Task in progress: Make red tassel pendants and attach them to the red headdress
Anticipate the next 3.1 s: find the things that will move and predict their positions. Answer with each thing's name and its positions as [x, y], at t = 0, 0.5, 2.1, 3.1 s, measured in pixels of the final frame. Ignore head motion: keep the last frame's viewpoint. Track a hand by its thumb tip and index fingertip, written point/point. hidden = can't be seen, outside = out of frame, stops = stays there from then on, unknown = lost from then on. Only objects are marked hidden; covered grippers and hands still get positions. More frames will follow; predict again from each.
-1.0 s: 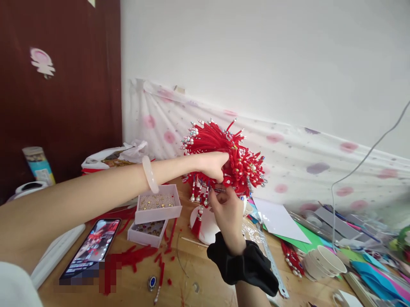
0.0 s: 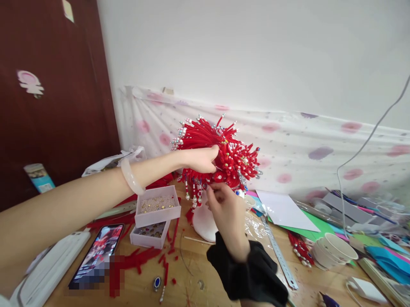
red beaded headdress: [218, 156] [215, 153] [223, 155] [226, 157]
red tassel pendant with blue gem: [195, 203] [204, 208] [204, 207] [207, 205]
right hand: [211, 188]/[209, 192] [225, 174]/[220, 175] [218, 181]/[216, 179] [244, 209]/[243, 203]

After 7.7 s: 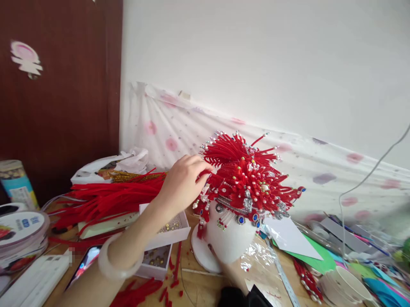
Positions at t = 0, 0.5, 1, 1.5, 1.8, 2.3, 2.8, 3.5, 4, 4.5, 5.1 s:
white mannequin head: hidden hidden [240, 246] [227, 254] stops
red tassel pendant with blue gem: [204, 217] [214, 221] [227, 246] [225, 244] [225, 244] [223, 246] [226, 244] [223, 239] [225, 242] [227, 243] [230, 246]
left hand: [205, 175]/[213, 175] [233, 188]/[228, 194] [234, 194]/[243, 202] [241, 199]/[237, 202] [240, 193]/[236, 198] [242, 196]/[237, 197] [242, 197]/[231, 191] [240, 198]/[234, 195] [239, 206]/[238, 201] [235, 206]/[233, 211] [241, 199]/[238, 198]

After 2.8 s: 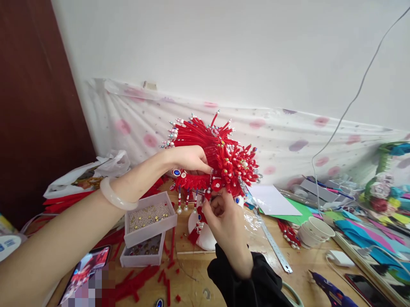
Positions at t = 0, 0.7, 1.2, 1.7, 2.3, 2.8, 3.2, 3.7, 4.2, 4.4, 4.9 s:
left hand: [211, 175]/[199, 172] [210, 176]/[204, 175] [210, 184]/[210, 179] [205, 185]/[205, 189] [210, 177]/[209, 177] [211, 177]/[206, 177] [211, 180]/[204, 178] [210, 174]/[205, 178] [212, 181]/[210, 182] [210, 182]/[212, 183] [213, 181]/[210, 183]
right hand: [206, 199]/[211, 202] [205, 199]/[210, 203] [203, 200]/[212, 209] [205, 201]/[209, 209] [209, 198]/[207, 200] [211, 200]/[209, 202] [208, 197]/[208, 200] [208, 198]/[211, 200] [210, 201]/[212, 202] [210, 200]/[211, 201] [226, 205]/[223, 206]

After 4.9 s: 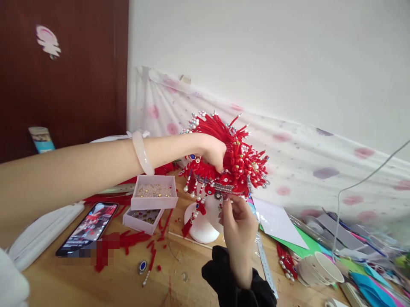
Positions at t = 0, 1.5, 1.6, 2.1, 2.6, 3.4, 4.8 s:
red beaded headdress: [225, 157] [238, 160] [237, 159] [237, 160] [228, 160] [233, 153] [221, 149]
white mannequin head: [210, 215] [209, 215] [209, 214] [209, 214] [210, 207] [206, 205] [207, 196]
red tassel pendant with blue gem: [198, 207] [184, 201] [184, 200] [185, 200] [189, 189] stops
left hand: [219, 172]/[216, 173] [194, 189]/[191, 186] [194, 190]/[190, 188] [195, 195]/[189, 187] [113, 223]/[110, 225] [185, 227]/[189, 212] [187, 258]/[188, 270]
right hand: [225, 199]/[222, 201] [201, 221]/[234, 203] [199, 222]/[233, 204] [201, 236]/[224, 209] [195, 228]/[210, 209] [191, 221]/[200, 204] [204, 231]/[218, 210]

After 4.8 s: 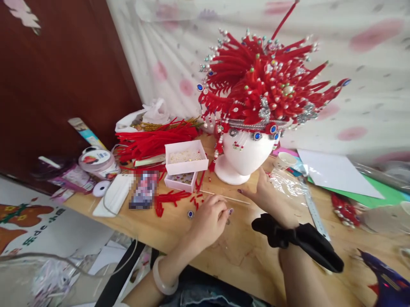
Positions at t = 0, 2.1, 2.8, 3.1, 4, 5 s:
red tassel pendant with blue gem: [345, 211] hidden [321, 197] [318, 184] [253, 199] [255, 174]

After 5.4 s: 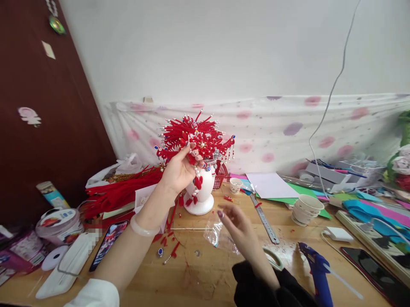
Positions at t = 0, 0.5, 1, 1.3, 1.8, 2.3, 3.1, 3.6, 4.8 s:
red tassel pendant with blue gem: [196, 181] [201, 194] [203, 198] [203, 205] [219, 243] [213, 246] [211, 244] [210, 245] [212, 254]
short red pipe cleaner piece: hidden hidden hidden hidden hidden hidden [134, 247] hidden [124, 232]
left hand: [190, 144]/[191, 147] [195, 156]/[198, 156] [200, 161]/[203, 160] [218, 187]/[216, 195] [217, 239]/[222, 230] [128, 246]/[129, 239] [133, 245]/[136, 240] [164, 247]/[166, 247] [119, 231]/[122, 231]
right hand: [217, 211]/[217, 211] [207, 193]/[204, 192] [214, 196]/[217, 199] [217, 188]/[215, 184] [228, 213]/[234, 222] [218, 213]/[228, 226] [211, 215]/[219, 226] [212, 216]/[215, 224] [214, 226]/[217, 236]

